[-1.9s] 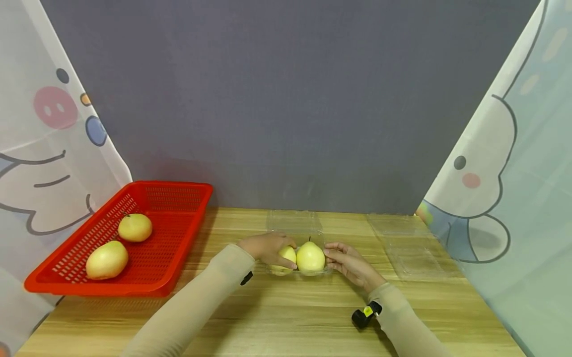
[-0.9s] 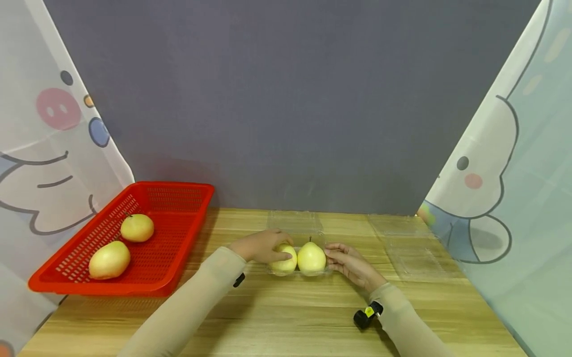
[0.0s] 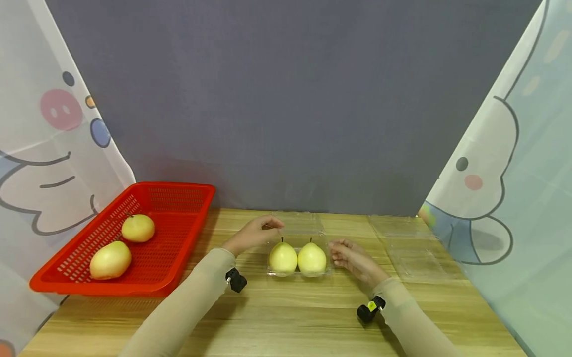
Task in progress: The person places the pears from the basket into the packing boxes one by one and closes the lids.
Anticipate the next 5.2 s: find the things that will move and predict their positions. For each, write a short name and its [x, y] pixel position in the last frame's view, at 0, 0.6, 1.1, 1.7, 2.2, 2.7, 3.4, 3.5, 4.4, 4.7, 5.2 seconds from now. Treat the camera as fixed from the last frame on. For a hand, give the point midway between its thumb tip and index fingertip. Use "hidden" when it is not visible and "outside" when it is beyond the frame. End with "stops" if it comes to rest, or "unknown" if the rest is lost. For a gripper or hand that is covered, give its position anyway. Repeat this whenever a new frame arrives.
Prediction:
left hand: [281, 232] [269, 222] [264, 226] [267, 231] [267, 230] [267, 227] [265, 217] stops
right hand: [331, 249] [329, 238] [328, 234] [323, 236] [323, 235] [323, 234] [326, 229] [326, 229] [330, 219] stops

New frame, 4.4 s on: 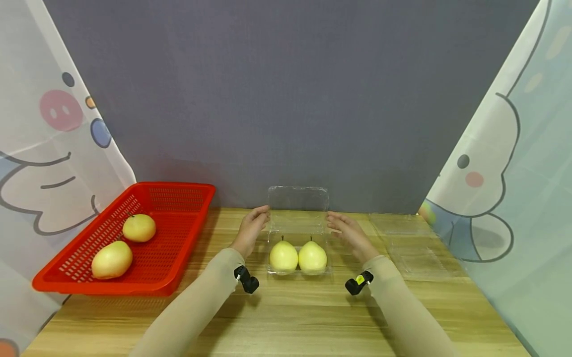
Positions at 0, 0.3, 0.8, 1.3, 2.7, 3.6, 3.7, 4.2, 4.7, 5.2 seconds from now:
clear plastic clamshell box: [299, 238] [299, 239] [299, 241] [299, 244] [298, 248] [299, 250] stops
left hand: [265, 212] [266, 211] [265, 213] [263, 217] [267, 222] [265, 232] [266, 233] [264, 238] [265, 245] [264, 251]
right hand: [330, 218] [332, 216] [333, 218] [334, 220] [336, 226] [332, 237] [333, 239] [331, 244] [331, 246] [330, 249]

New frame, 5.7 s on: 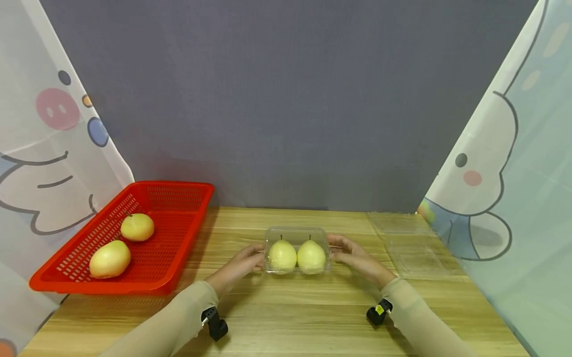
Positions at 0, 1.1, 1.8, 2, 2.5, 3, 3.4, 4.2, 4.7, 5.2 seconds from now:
left hand: [262, 257] [267, 270] stops
right hand: [329, 251] [330, 250] [331, 266] [330, 269] [328, 275] stops

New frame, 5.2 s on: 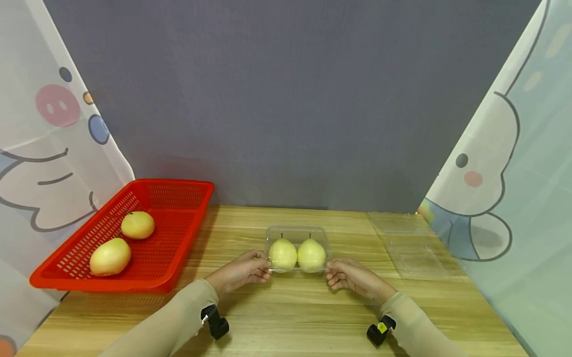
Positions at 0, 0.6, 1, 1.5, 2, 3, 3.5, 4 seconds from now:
yellow pear: [282, 255] [282, 255] [282, 255] [282, 255] [282, 255] [284, 254] [280, 251] [271, 246]
yellow pear: [311, 255] [311, 255] [311, 255] [311, 255] [311, 255] [310, 255] [306, 252] [298, 246]
clear plastic clamshell box: [297, 250] [297, 250] [297, 250] [297, 250] [297, 249] [297, 250] [293, 247] [284, 242]
left hand: [267, 269] [264, 261] [264, 251] [269, 250] [278, 254] [276, 253] [271, 249] [262, 244]
right hand: [327, 275] [331, 262] [336, 253] [331, 253] [324, 258] [323, 261] [318, 257] [307, 251]

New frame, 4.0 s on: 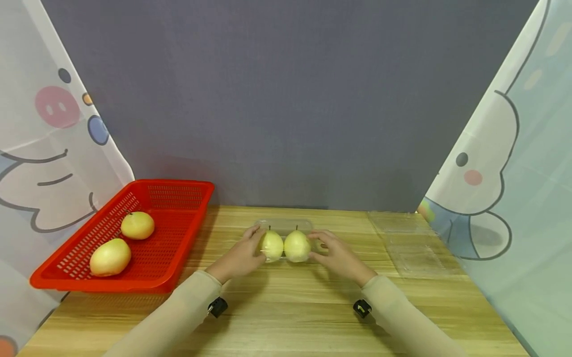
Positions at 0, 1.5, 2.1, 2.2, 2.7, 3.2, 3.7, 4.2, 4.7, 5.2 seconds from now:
yellow pear: [271, 246] [243, 227] [236, 221] [235, 221] stops
yellow pear: [298, 246] [266, 228] [259, 222] stops
clear plastic clamshell box: [284, 242] [254, 223] [249, 218] [248, 218] stops
left hand: [262, 244] [229, 226] [224, 219] [223, 218] [220, 216] [220, 215] [221, 213] [224, 214] [231, 213] [240, 217]
right hand: [307, 250] [272, 229] [264, 223] [263, 222] [260, 220] [259, 219] [259, 220] [259, 220] [262, 220] [271, 224]

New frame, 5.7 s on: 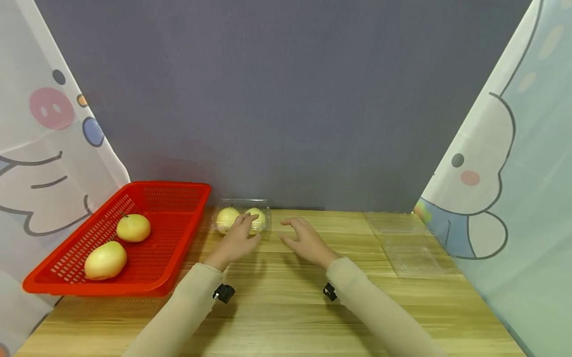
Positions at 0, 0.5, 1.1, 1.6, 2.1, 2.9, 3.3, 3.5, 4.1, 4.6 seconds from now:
left hand: [256, 227] [270, 233] [292, 239] [311, 245] [334, 254] [375, 265] [389, 271] stops
right hand: [279, 232] [292, 235] [318, 237] [350, 238] [380, 237] [427, 237] [455, 243] [462, 247] [461, 259] [459, 261]

